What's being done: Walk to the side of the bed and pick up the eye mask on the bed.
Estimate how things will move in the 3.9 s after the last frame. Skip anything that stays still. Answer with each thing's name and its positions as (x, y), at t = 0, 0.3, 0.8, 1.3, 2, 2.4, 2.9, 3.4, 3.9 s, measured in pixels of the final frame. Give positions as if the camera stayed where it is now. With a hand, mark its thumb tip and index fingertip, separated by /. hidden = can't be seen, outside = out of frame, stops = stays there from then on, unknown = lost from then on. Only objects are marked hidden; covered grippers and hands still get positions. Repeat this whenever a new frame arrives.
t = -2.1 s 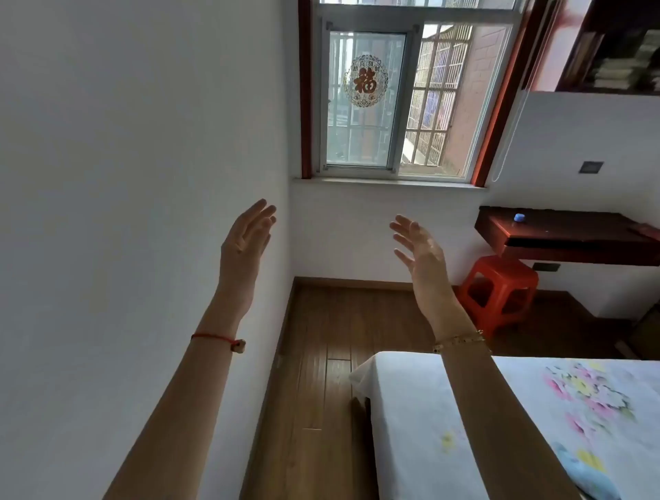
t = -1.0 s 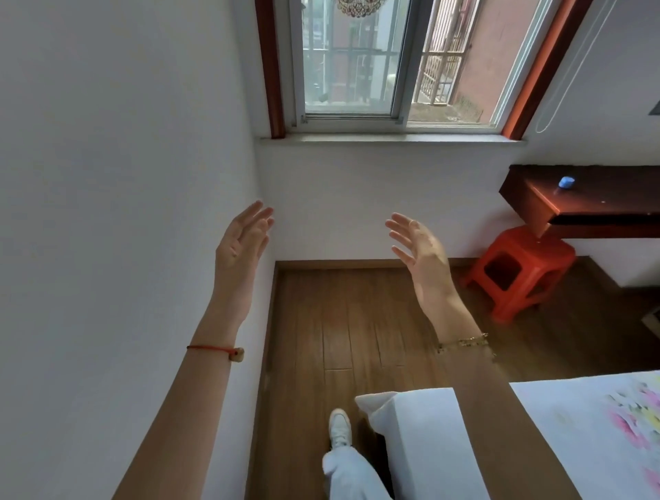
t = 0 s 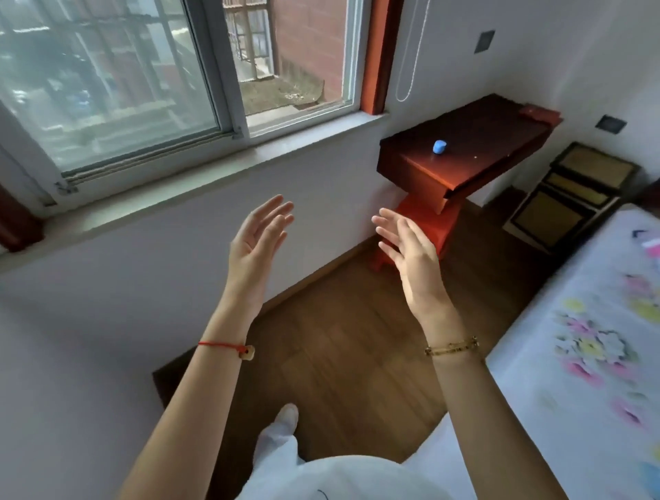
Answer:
light blue eye mask: (651, 480) (651, 480) (651, 480) (651, 480) (651, 480) (651, 480) (651, 480) outside outside
left hand: (283, 220)/(283, 199) (345, 168)/(352, 158) (457, 178)/(471, 173) (654, 184)/outside outside outside outside outside outside
right hand: (400, 219)/(380, 210) (433, 207)/(420, 196) (531, 246)/(526, 239) outside outside outside outside outside outside

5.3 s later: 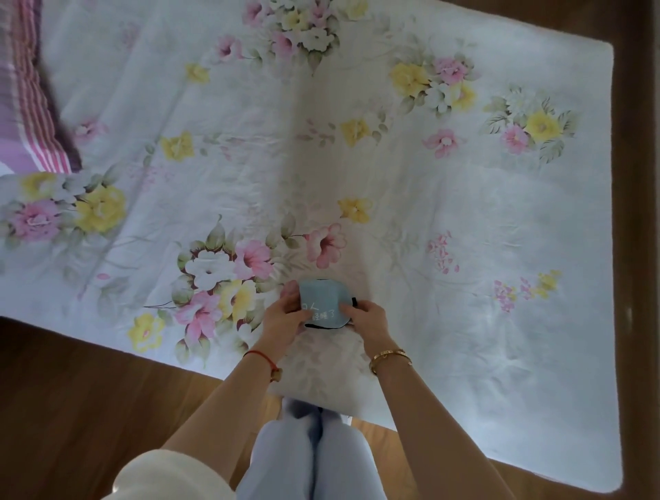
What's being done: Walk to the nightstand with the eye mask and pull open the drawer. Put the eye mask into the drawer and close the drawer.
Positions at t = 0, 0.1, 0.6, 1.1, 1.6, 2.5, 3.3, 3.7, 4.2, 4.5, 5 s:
light blue eye mask: (326, 303) (326, 299) (271, 263) outside hidden hidden outside outside outside outside outside
left hand: (312, 317)/(306, 298) (312, 314)/(305, 295) (245, 295)/(239, 260) unknown
right hand: (341, 310)/(343, 308) (340, 306)/(343, 305) (301, 270)/(298, 273) outside unknown

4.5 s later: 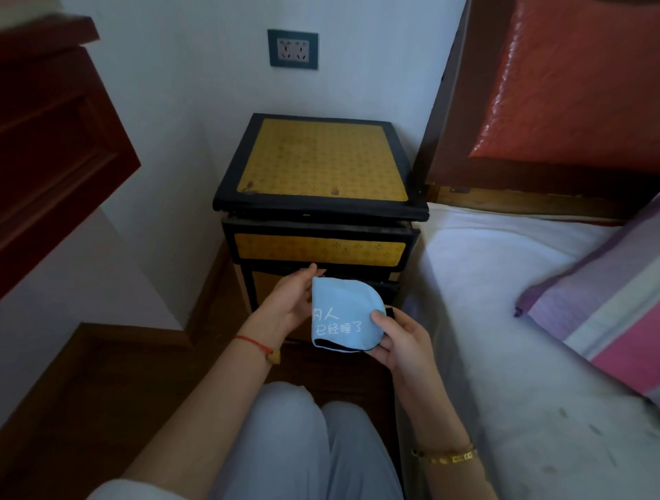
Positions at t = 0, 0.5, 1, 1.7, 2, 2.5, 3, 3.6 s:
light blue eye mask: (348, 313) (350, 321) (345, 328) (336, 233) (326, 232) (325, 245) stops
yellow and black nightstand drawer: (320, 249) (319, 268) (319, 281) stops
left hand: (319, 266)/(330, 274) (312, 286)/(324, 289) (312, 298)/(331, 304) (317, 236)/(307, 221) (310, 230)/(298, 224) (302, 244)/(299, 234) (298, 232)/(298, 221) (284, 277)/(287, 262)
right hand: (369, 314)/(367, 306) (374, 321)/(372, 314) (367, 327)/(364, 320) (362, 226)/(358, 235) (345, 227)/(346, 237) (340, 244)/(348, 251) (374, 224)/(375, 227) (359, 274)/(352, 271)

